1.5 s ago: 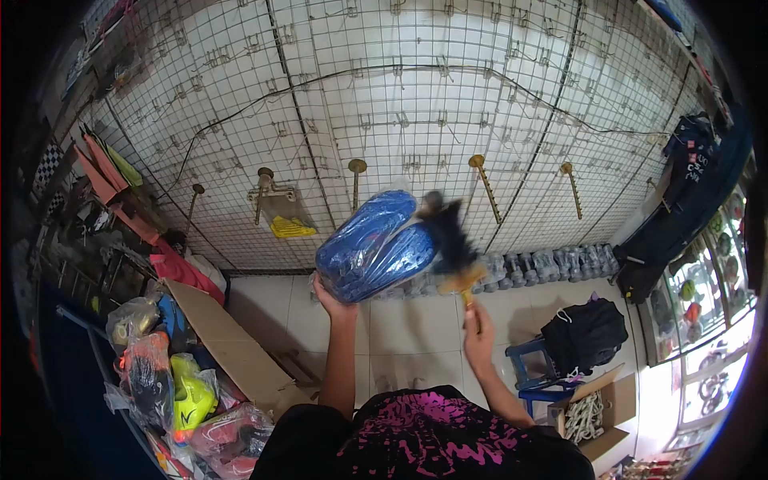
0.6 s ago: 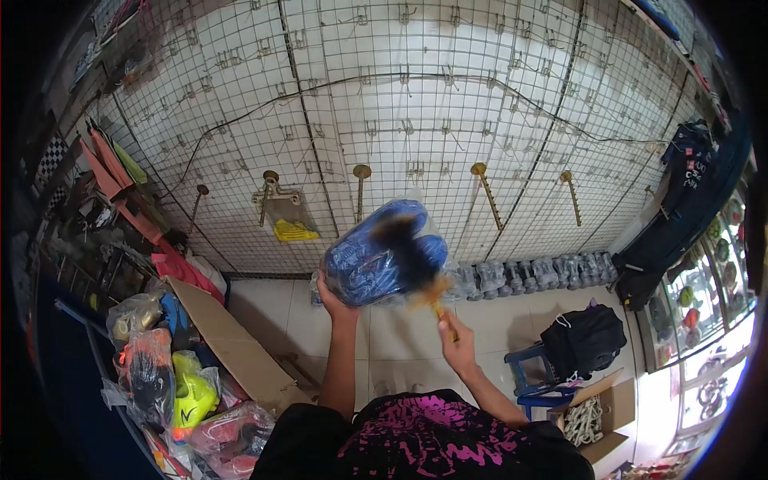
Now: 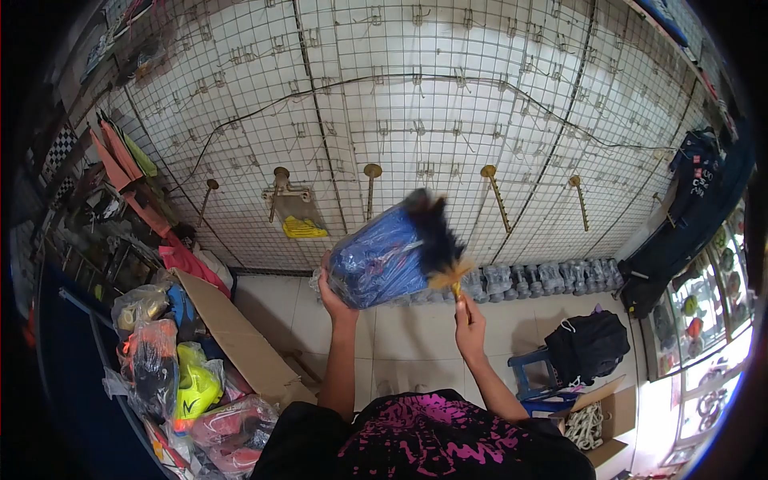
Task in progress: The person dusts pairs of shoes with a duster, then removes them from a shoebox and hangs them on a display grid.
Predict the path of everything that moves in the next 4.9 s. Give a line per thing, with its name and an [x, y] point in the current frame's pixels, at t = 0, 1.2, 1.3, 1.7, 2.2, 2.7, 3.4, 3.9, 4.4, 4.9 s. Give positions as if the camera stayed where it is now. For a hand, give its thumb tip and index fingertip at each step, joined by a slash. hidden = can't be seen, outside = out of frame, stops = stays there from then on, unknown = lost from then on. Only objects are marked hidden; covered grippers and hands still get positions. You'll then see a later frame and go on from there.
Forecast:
blue shoes in clear plastic bag: [382, 256] [368, 325] [365, 322] [342, 331] [370, 334] [429, 343] [388, 284] [288, 183] [181, 107] [157, 32]
black and tan feather duster: [442, 247] [259, 254] [193, 328] [190, 444] [197, 446] [197, 446] [197, 446] hidden hidden hidden
left hand: [320, 270]/[334, 253] [350, 321]/[348, 310] [346, 326]/[344, 315] [329, 330]/[327, 316] [365, 329]/[355, 324] [436, 314]/[434, 296] [375, 258]/[362, 234] [205, 222]/[223, 187] [141, 158]/[145, 134] [106, 71]/[122, 57]
right hand: [457, 305]/[455, 296] [332, 297]/[323, 276] [269, 352]/[248, 334] [224, 420]/[203, 413] [372, 342]/[363, 298] [422, 328]/[420, 305] [415, 248]/[414, 251] [321, 145]/[316, 142] [227, 74]/[238, 57] [168, 9]/[175, 1]

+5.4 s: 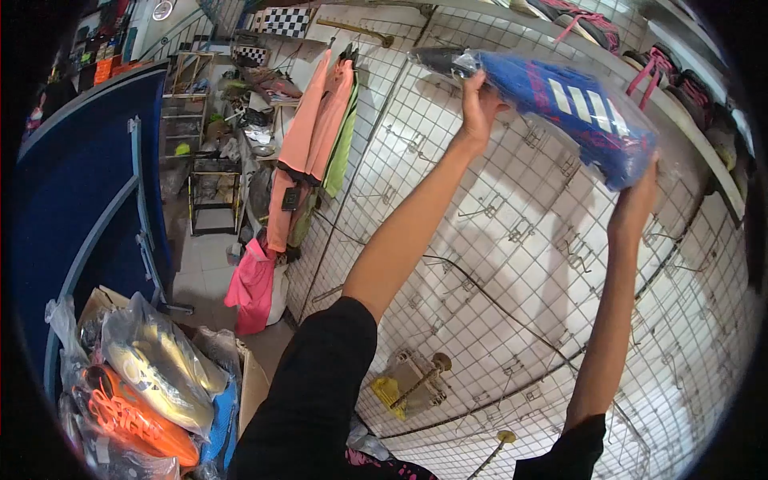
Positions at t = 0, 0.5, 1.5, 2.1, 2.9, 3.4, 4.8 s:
blue shoes in clear plastic bag: [569, 113] [580, 96] [577, 115] [570, 127] [571, 135] [582, 138] [678, 255]
left hand: [475, 69]/[505, 69] [489, 47]/[512, 48] [514, 68]/[528, 78] [517, 87]/[510, 71] [502, 99]/[510, 87] [508, 111]/[502, 74] [441, 470]/[437, 458]
right hand: [656, 152]/[631, 139] [657, 134]/[628, 123] [640, 140]/[623, 138] [631, 152]/[620, 153] [628, 156]/[613, 154] [644, 169]/[621, 167] [591, 369]/[554, 330]

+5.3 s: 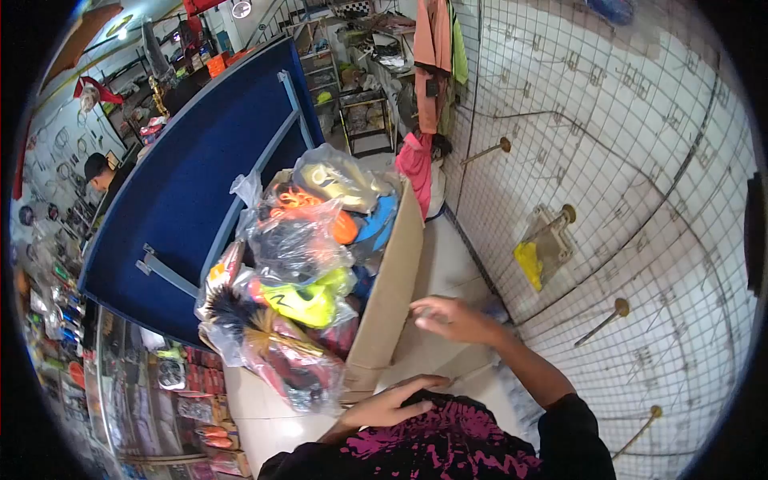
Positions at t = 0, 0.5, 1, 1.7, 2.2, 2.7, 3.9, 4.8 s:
black and tan feather duster: [245, 320] [240, 321] [341, 339] [367, 413] outside outside outside outside
coral red shoes in clear plastic bag: [290, 362] [290, 362] [295, 355] [303, 347] [316, 402] [400, 479] outside outside
left hand: [434, 406]/[447, 380] [182, 309]/[188, 302] [287, 426]/[283, 395] [266, 414]/[272, 403] [254, 449]/[266, 443] outside outside outside
right hand: [420, 326]/[412, 309] [286, 353]/[285, 332] [367, 405]/[373, 392] [352, 450]/[363, 449] outside outside outside outside

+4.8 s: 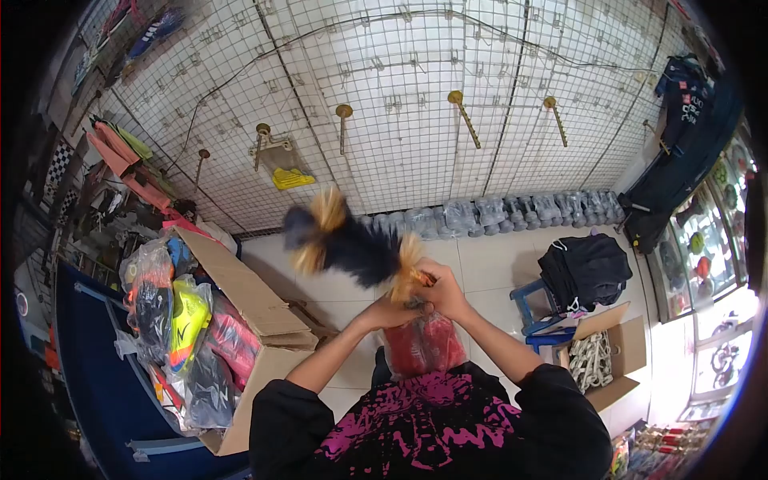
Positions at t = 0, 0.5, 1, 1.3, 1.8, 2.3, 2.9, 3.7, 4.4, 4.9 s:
black and tan feather duster: [366, 253] [405, 257] [426, 258] [410, 251] [420, 236] [434, 218] [363, 300] [345, 321] [322, 317] [421, 232]
coral red shoes in clear plastic bag: [424, 344] [420, 337] [418, 338] [419, 338] [419, 335] [423, 334] [417, 350] [422, 323] [417, 305] [379, 294]
left hand: [433, 310]/[425, 299] [418, 305]/[419, 289] [418, 305]/[420, 290] [420, 306]/[419, 288] [414, 292]/[417, 284] [414, 292]/[418, 280] [416, 317]/[398, 274] [440, 320]/[426, 287] [384, 275]/[385, 270] [354, 277]/[356, 257]
right hand: [408, 282]/[417, 282] [438, 317]/[424, 306] [427, 332]/[439, 300] [420, 335]/[432, 297] [417, 324]/[436, 296] [434, 295]/[440, 285] [411, 314]/[402, 297] [416, 305]/[411, 296] [373, 292]/[377, 284] [419, 266]/[412, 272]

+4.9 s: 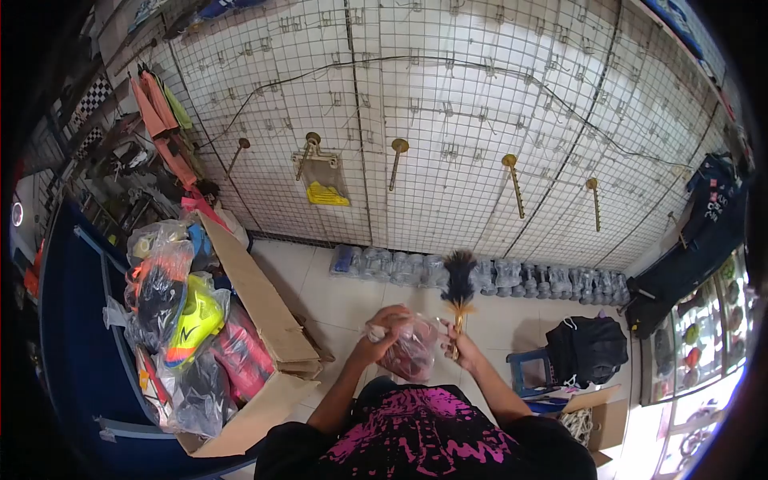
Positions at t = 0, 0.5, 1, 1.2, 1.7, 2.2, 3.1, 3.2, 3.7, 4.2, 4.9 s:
black and tan feather duster: [458, 293] [440, 285] [446, 230] [380, 269] [426, 260] [483, 246] [426, 266] [439, 259] [478, 234] [445, 241] [469, 328]
coral red shoes in clear plastic bag: [410, 347] [387, 338] [381, 250] [397, 228] [416, 224] [424, 228] [423, 226] [422, 227] [414, 231] [417, 235] [459, 350]
left hand: [399, 330]/[404, 312] [338, 311]/[351, 307] [339, 262]/[350, 250] [346, 244]/[356, 233] [367, 238]/[383, 226] [377, 239]/[393, 226] [356, 231]/[364, 214] [354, 232]/[362, 214] [363, 234]/[371, 214] [395, 234]/[392, 222] [462, 363]/[470, 353]
right hand: [450, 325]/[440, 328] [430, 323]/[426, 328] [440, 285]/[449, 277] [419, 305]/[423, 291] [461, 306]/[464, 297] [485, 306]/[489, 299] [464, 314]/[464, 304] [472, 309]/[473, 300] [487, 293]/[482, 290] [474, 296]/[467, 297] [478, 335]/[460, 330]

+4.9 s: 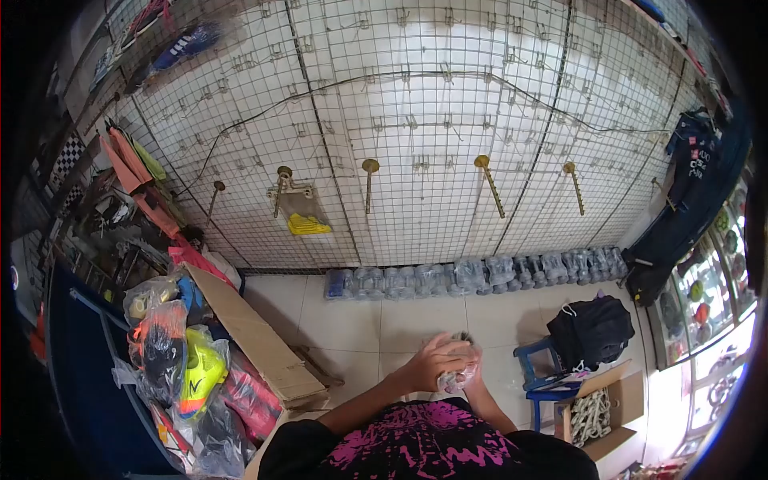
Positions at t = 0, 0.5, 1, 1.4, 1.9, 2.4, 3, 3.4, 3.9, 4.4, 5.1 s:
black and tan feather duster: [464, 338] [501, 299] [530, 279] [541, 264] [457, 297] [413, 314] [456, 275] [453, 271] [429, 277] [416, 282] [414, 285]
coral red shoes in clear plastic bag: [456, 364] [458, 324] [451, 315] [444, 310] [408, 277] [405, 263] [394, 263] [396, 265] [400, 266] [403, 271] [393, 273]
left hand: [458, 379]/[464, 368] [432, 336]/[422, 308] [396, 318]/[400, 306] [386, 311]/[396, 298] [358, 289]/[365, 276] [348, 278]/[358, 266] [343, 277]/[348, 261] [343, 277]/[347, 261] [349, 275]/[353, 260] [351, 278]/[356, 263] [346, 281]/[349, 265]
right hand: [475, 343]/[456, 341] [504, 320]/[484, 304] [503, 320]/[492, 303] [498, 317]/[498, 298] [464, 355]/[470, 339] [447, 359]/[448, 344] [467, 334]/[469, 321] [468, 327]/[469, 317] [461, 329]/[460, 318] [459, 324]/[458, 313] [451, 334]/[449, 323]

